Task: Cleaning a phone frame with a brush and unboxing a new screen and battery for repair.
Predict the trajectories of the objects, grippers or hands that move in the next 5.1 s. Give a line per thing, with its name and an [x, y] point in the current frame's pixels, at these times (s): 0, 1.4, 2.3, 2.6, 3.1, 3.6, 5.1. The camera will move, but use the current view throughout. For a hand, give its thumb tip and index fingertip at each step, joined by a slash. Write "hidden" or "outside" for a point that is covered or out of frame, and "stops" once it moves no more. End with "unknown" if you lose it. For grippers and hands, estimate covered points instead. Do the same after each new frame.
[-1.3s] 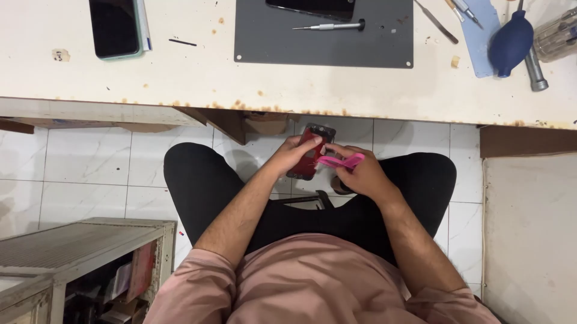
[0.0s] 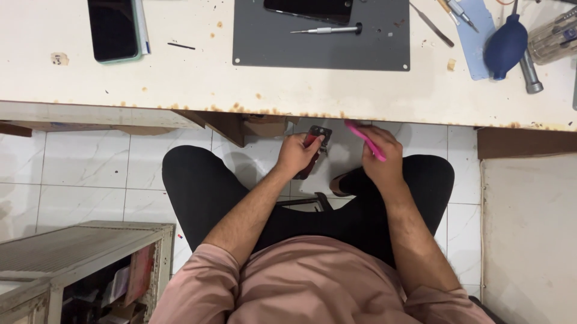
phone screen with red backing: [312, 152] [311, 153] [313, 151] [315, 152] [314, 153] [315, 154] [333, 178]
pink cleaning brush: [362, 139] [347, 148] [341, 156] [342, 159] [342, 161] [344, 163] [376, 187]
left hand: [322, 141]/[316, 154] [320, 141]/[315, 152] [323, 140]/[320, 133] [308, 128]/[314, 128] [313, 133]/[314, 140] [313, 132]/[316, 137] [332, 153]/[335, 142]
right hand: [367, 141]/[355, 128] [345, 146]/[334, 139] [327, 158]/[328, 156] [326, 162]/[329, 157] [327, 165]/[328, 160] [328, 167]/[329, 163] [348, 190]/[355, 188]

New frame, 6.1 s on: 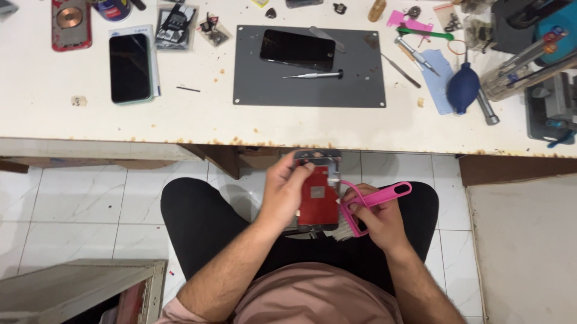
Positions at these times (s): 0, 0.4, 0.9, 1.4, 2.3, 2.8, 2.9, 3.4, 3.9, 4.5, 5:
phone screen with red backing: [317, 191] [299, 177] [283, 159] [217, 159] [205, 195] [158, 220] [154, 220] [155, 214] [215, 188] [290, 175] [296, 173]
pink cleaning brush: [365, 202] [446, 151] [402, 111] [419, 106] hidden hidden hidden hidden hidden [408, 107] [408, 107]
left hand: [310, 166]/[319, 154] [288, 153]/[293, 141] [271, 131]/[277, 127] [193, 132]/[200, 129] [168, 177]/[172, 165] [100, 217]/[106, 203] [94, 218]/[99, 205] [96, 213]/[98, 201] [181, 165]/[184, 156] [280, 143]/[286, 139] [289, 139]/[296, 139]
right hand: [348, 204]/[346, 203] [440, 150]/[441, 141] [403, 117]/[393, 100] [431, 120]/[409, 96] [225, 151]/[219, 144] [150, 178]/[149, 178] [145, 179]/[145, 170] [146, 175]/[146, 171] [229, 153]/[222, 156] [306, 142]/[299, 142] [308, 140]/[303, 143]

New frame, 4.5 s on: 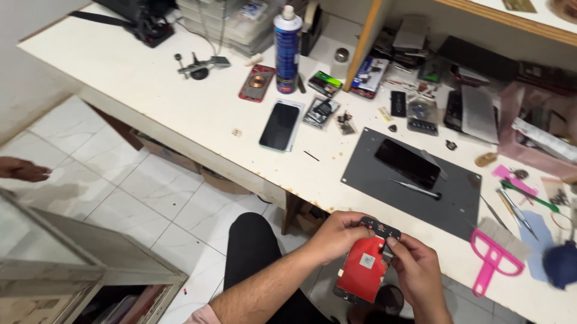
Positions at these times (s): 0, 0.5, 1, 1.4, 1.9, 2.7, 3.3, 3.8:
phone screen with red backing: [367, 261] [375, 262] [399, 276] [406, 280] [392, 271] [415, 248] [426, 233] [413, 216]
left hand: [373, 231]/[380, 230] [383, 231]/[389, 234] [407, 246]/[415, 251] [415, 251]/[419, 258] [395, 240]/[401, 238] [389, 238]/[395, 233] [407, 258]/[418, 250] [396, 247]/[405, 232]
right hand: [390, 239]/[383, 237] [394, 239]/[388, 239] [417, 254]/[416, 263] [427, 258]/[421, 260] [413, 250]/[414, 241] [448, 245]/[448, 238] [427, 274]/[420, 271] [424, 257]/[441, 233]

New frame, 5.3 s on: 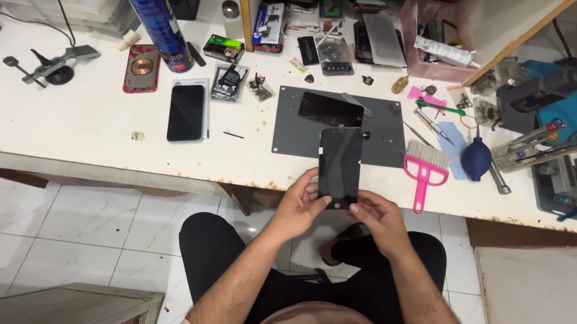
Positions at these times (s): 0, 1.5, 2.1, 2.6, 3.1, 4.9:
phone screen with red backing: [339, 167] [352, 171] [349, 166] [404, 90] [396, 21] [393, 41]
left hand: [330, 199]/[330, 170] [203, 115]/[170, 100] [208, 118]/[174, 104] [264, 147]/[254, 132] [268, 151]/[259, 141] [336, 257]/[336, 260]
right hand: [351, 207]/[348, 193] [361, 206]/[355, 199] [359, 201]/[354, 194] [415, 126]/[416, 123] [405, 46]/[407, 44] [408, 55]/[412, 48]

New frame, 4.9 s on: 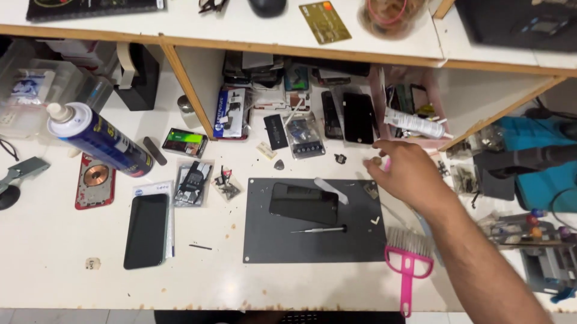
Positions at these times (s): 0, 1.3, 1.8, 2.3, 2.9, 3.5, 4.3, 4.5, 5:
pink cleaning brush: [408, 265] [408, 265] [408, 261] [411, 257] [413, 254] [422, 260] outside outside outside
black phone screen with silver backing: [304, 203] [311, 202] [305, 194] [301, 199] [296, 198] [321, 194] outside outside outside
left hand: outside [298, 221]/[308, 183] [297, 222]/[294, 178] [296, 206]/[313, 191] [299, 211]/[313, 187] [320, 210]/[316, 185] outside outside outside
right hand: [370, 165]/[375, 149] [345, 246]/[351, 231] [396, 269]/[415, 280] [409, 280]/[420, 271] [424, 279]/[440, 268] [437, 269]/[443, 258] outside outside outside

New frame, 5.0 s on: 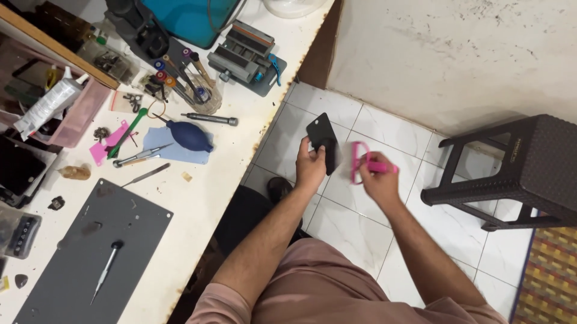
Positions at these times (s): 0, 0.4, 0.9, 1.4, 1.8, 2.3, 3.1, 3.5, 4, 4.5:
pink cleaning brush: [365, 164] [372, 151] [335, 141] [357, 143] [338, 146] [378, 127] [383, 128] [363, 157] [362, 164] [381, 152]
black phone screen with silver backing: [323, 144] [321, 146] [327, 158] [328, 153] [317, 156] [323, 161] [330, 154] [322, 146] [318, 147] [323, 146]
left hand: [321, 146]/[313, 134] [316, 149]/[309, 138] [317, 155]/[314, 144] [318, 151]/[314, 139] [318, 131]/[327, 144] [318, 133]/[343, 149] [320, 132]/[341, 143] [306, 120]/[328, 121] [299, 120]/[328, 123] [299, 120]/[332, 122]
right hand: [362, 162]/[364, 157] [368, 153]/[368, 147] [342, 135]/[339, 136] [343, 146]/[352, 137] [331, 150]/[338, 139] [375, 127]/[377, 121] [381, 129]/[387, 125] [359, 160]/[366, 154] [359, 167]/[362, 163] [371, 161]/[375, 154]

